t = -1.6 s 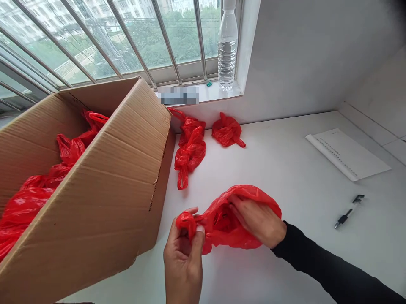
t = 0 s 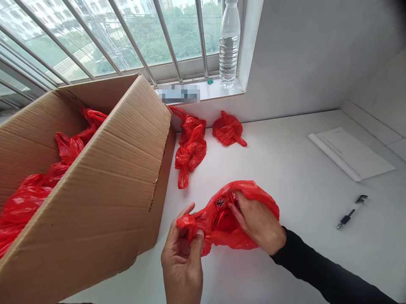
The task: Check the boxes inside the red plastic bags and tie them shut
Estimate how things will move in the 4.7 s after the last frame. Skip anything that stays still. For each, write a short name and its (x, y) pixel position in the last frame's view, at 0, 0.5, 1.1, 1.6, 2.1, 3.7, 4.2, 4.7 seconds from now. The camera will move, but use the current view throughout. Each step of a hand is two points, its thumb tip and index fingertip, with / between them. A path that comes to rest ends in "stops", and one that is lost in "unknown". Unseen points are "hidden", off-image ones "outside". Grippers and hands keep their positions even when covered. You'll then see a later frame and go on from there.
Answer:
red plastic bag with small boxes: (230, 216) (232, 214) (231, 220) (231, 220) (236, 221) (229, 290) outside (224, 283)
left hand: (201, 226)/(189, 207) (202, 228)/(193, 211) (199, 228)/(188, 211) (198, 226)/(186, 212) (205, 227)/(191, 209) (258, 302)/(217, 221) (230, 290)/(235, 260) outside/(240, 294)
right hand: (232, 202)/(227, 201) (223, 225)/(219, 230) (237, 215)/(236, 213) (239, 215)/(228, 205) (233, 239)/(221, 241) unknown

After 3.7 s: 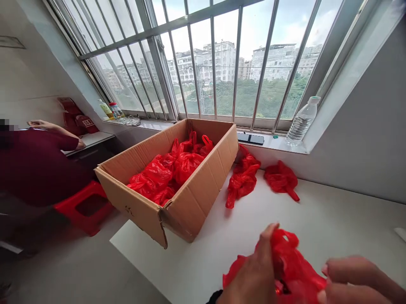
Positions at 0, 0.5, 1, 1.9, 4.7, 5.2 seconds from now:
red plastic bag with small boxes: (285, 274) (281, 281) (286, 260) (283, 271) (192, 169) (192, 169)
left hand: (310, 301)/(276, 230) (292, 266)/(291, 263) (302, 286)/(295, 283) (256, 258)/(266, 236) (229, 201)/(236, 196) (238, 186)/(235, 179)

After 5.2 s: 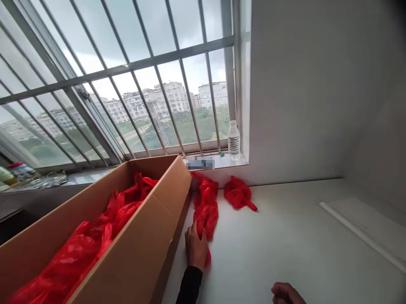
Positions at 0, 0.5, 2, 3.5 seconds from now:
red plastic bag with small boxes: (206, 220) (271, 278) (275, 279) outside
left hand: (204, 227)/(200, 219) (246, 273)/(253, 265) (251, 262)/(242, 248) outside

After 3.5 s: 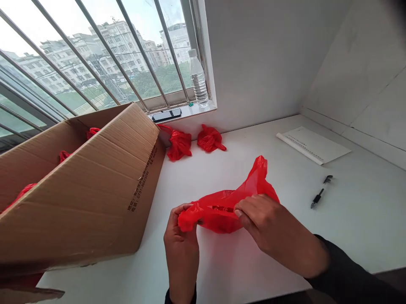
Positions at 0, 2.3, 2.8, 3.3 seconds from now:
red plastic bag with small boxes: (225, 209) (220, 222) (221, 223) (226, 222)
left hand: (196, 211)/(193, 208) (193, 224)/(199, 223) (196, 222)/(203, 219) (194, 221)/(200, 216)

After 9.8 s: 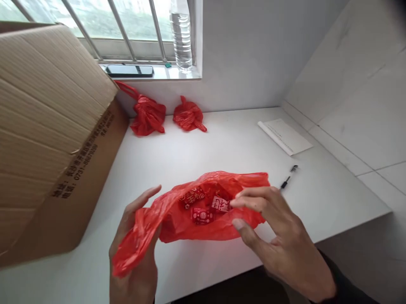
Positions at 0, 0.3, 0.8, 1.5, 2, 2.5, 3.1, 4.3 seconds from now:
red plastic bag with small boxes: (200, 209) (209, 207) (208, 208) (189, 146) (194, 147) (197, 145) (198, 156) (190, 164)
left hand: (158, 213)/(159, 191) (171, 230)/(165, 197) (139, 174)/(164, 186) (160, 109)/(175, 122) (191, 120)/(190, 140) (206, 146)/(207, 142) (190, 118)/(189, 150) (172, 142)/(194, 125)
right hand: (236, 222)/(229, 208) (247, 189)/(255, 162) (234, 171)/(230, 167) (217, 100)/(219, 121) (181, 119)/(189, 124) (199, 117)/(183, 121) (194, 120)/(189, 118) (185, 132)/(182, 138)

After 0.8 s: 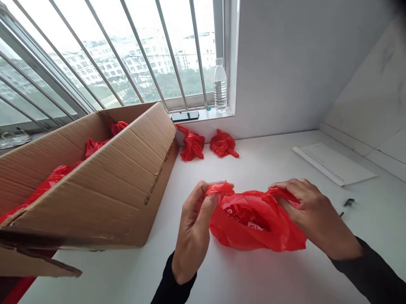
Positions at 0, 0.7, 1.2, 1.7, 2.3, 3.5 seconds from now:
red plastic bag with small boxes: (254, 221) (240, 173) (242, 173) (245, 173) (245, 180) (237, 184)
left hand: (214, 190)/(226, 199) (218, 147)/(226, 154) (239, 154)/(236, 167) (250, 172)/(249, 168) (237, 152)/(237, 175) (222, 167)/(239, 155)
right hand: (274, 193)/(269, 190) (259, 143)/(260, 155) (232, 153)/(236, 155) (246, 154)/(236, 157) (241, 154)/(236, 152) (233, 160)/(228, 164)

